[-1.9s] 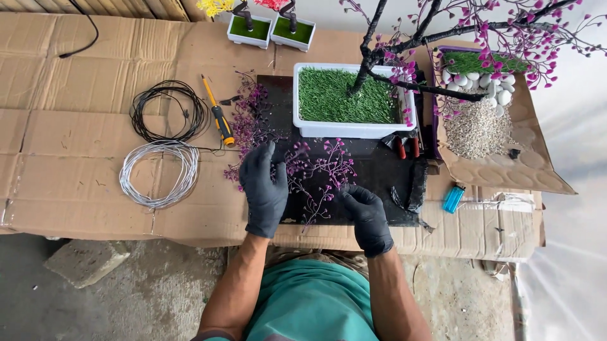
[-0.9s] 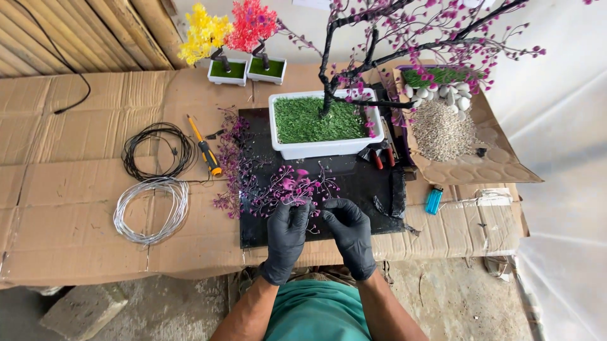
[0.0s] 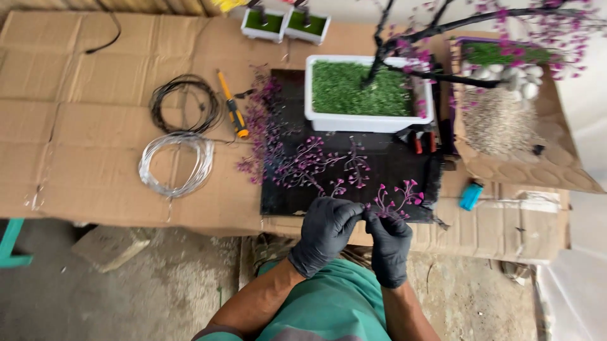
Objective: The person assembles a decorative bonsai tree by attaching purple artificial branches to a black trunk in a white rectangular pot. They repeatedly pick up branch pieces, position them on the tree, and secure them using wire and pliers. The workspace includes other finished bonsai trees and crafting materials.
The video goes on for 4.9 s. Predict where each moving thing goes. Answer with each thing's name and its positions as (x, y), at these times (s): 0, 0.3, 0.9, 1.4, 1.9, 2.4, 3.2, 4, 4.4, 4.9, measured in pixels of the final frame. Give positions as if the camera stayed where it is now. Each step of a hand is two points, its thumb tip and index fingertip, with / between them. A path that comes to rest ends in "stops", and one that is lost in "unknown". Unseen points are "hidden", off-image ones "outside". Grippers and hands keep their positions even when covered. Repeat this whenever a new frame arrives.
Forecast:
purple sprig with large buds: (396, 199) (406, 212) (398, 210) (394, 208) (364, 183) (356, 177) (396, 190) (416, 197) (477, 193) (601, 102)
bushy purple sprig: (300, 165) (300, 165) (289, 162) (294, 155) (306, 162) (311, 159) (312, 158) (318, 161) stops
left hand: (360, 214)/(363, 208) (276, 182)/(272, 175) (263, 163)/(257, 166) (283, 160)/(283, 152) (292, 172)/(291, 168) (302, 175)/(299, 170) (310, 170)/(310, 164) (375, 185)/(376, 180) (433, 164)/(434, 165) (476, 116)/(473, 103)
right hand: (365, 211)/(367, 217) (384, 223)/(377, 224) (378, 222)/(372, 224) (372, 221)/(367, 226) (353, 211)/(355, 206) (349, 202)/(350, 202) (374, 199)/(372, 207) (380, 190)/(389, 182) (418, 173)/(432, 171) (507, 100)/(504, 111)

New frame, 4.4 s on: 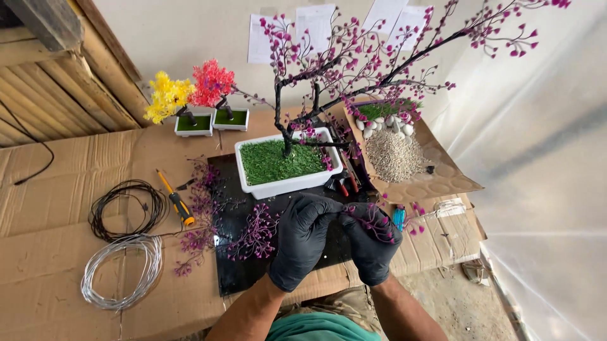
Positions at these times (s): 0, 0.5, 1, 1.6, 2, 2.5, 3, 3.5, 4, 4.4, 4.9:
purple sprig with large buds: (379, 218) (412, 142) (398, 114) (400, 113) (400, 112) (396, 112) (402, 113) (397, 112) (401, 122) stops
left hand: (339, 206)/(339, 207) (350, 167)/(342, 160) (349, 149)/(346, 138) (349, 148)/(348, 141) (348, 148)/(346, 141) (349, 148)/(348, 143) (348, 149)/(347, 144) stops
right hand: (340, 215)/(348, 210) (365, 152)/(367, 159) (354, 135)/(356, 144) (355, 135)/(357, 146) (356, 133)/(358, 145) (345, 138)/(355, 144) (348, 138)/(356, 149) (345, 138)/(350, 142) (346, 148)/(355, 134) (347, 149)/(358, 136) (339, 148)/(350, 140)

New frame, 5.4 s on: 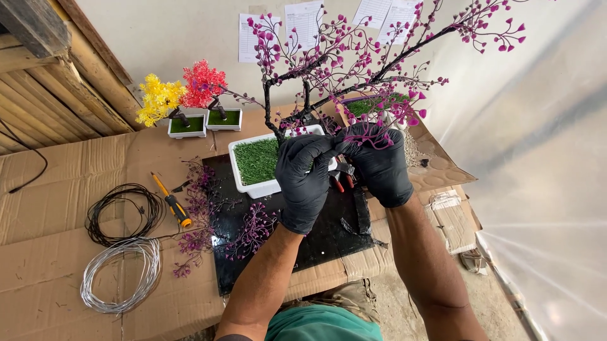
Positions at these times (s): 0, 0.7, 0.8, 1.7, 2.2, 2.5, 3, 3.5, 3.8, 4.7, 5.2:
small sparse purple sprig: hidden hidden hidden hidden hidden hidden (284, 253) (285, 254) (281, 259) (289, 234) (296, 239)
left hand: (340, 144)/(333, 142) (340, 143)/(330, 138) (336, 144)/(329, 138) (337, 144)/(329, 134) (327, 155)/(314, 142) (286, 192)/(272, 182) (234, 291)/(229, 284) (286, 283)/(273, 277) (276, 278)/(267, 276) (275, 255)/(280, 258) (287, 260)/(289, 265)
right hand: (330, 147)/(341, 138) (328, 143)/(338, 136) (326, 150)/(338, 137) (336, 137)/(346, 130) (347, 144)/(350, 141) (350, 171)/(351, 170) (316, 272)/(316, 265) (302, 258)/(298, 254) (292, 248)/(282, 245) (293, 258)/(293, 251) (288, 260)/(288, 256)

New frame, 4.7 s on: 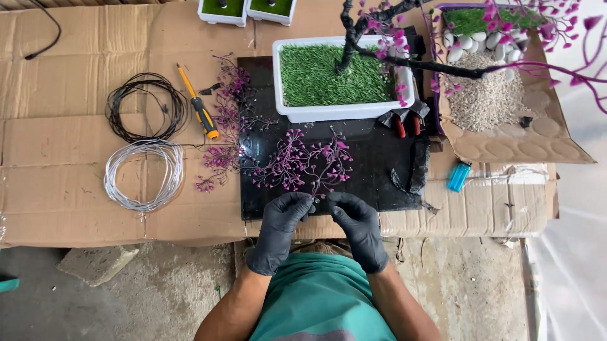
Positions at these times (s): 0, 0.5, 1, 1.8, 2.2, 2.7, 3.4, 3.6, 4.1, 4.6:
small sparse purple sprig: (328, 176) (335, 184) (363, 209) (378, 191) (382, 192) (389, 185) (452, 147) (477, 126) (509, 65) (520, 46)
left hand: (308, 197)/(312, 201) (322, 207)/(323, 214) (335, 213)/(334, 216) (345, 218)/(347, 215) (346, 214)/(348, 211) (359, 209)/(360, 204) (373, 164)/(375, 160) (373, 126)/(369, 111) (418, 76)/(405, 57) (416, 71)/(419, 55)
right hand: (328, 206)/(329, 197) (322, 207)/(323, 201) (324, 213)/(329, 212) (350, 214)/(347, 216) (362, 213)/(358, 219) (377, 202)/(373, 205) (406, 161)/(405, 168) (440, 126)/(445, 129) (427, 61)/(440, 52) (420, 62)/(439, 49)

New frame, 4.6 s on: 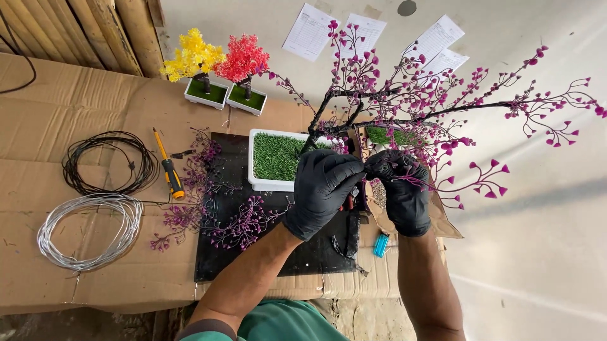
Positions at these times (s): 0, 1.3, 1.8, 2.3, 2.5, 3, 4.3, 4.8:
small sparse purple sprig: (413, 163) (409, 156) (410, 156) (407, 157) (404, 154) (403, 153) (414, 158) (411, 158)
right hand: (360, 163)/(371, 157) (401, 155)/(391, 151) (401, 155)/(388, 148) (404, 153)/(391, 151) (399, 153)/(389, 152) (395, 160)/(382, 156) (394, 151)/(382, 147) (387, 150)/(378, 147)

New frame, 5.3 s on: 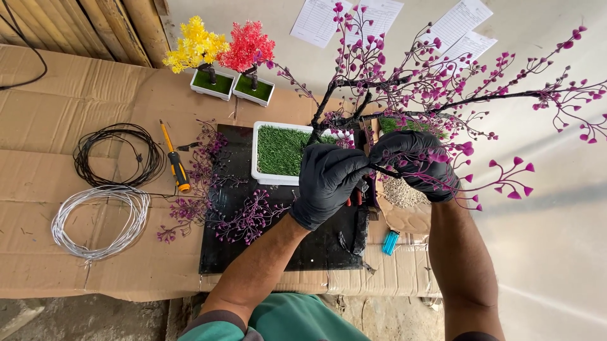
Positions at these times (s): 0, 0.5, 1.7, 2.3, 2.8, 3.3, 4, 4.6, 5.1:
small sparse purple sprig: (424, 162) (421, 168) (420, 155) (410, 155) (408, 164) (384, 147) (353, 180) (358, 156) (373, 136)
left hand: (367, 166)/(365, 158) (369, 166)/(368, 156) (373, 164)/(370, 153) (368, 157)/(371, 143) (384, 161)/(388, 151) (377, 161)/(381, 152) (373, 162)/(382, 164) (365, 155)/(368, 154) (369, 156)/(367, 154)
right hand: (391, 149)/(384, 152) (396, 170)/(377, 156) (382, 162)/(380, 152) (388, 157)/(386, 137) (416, 150)/(395, 149) (349, 163)/(367, 158) (350, 162)/(362, 162) (347, 162)/(362, 163) (344, 160)/(360, 161)

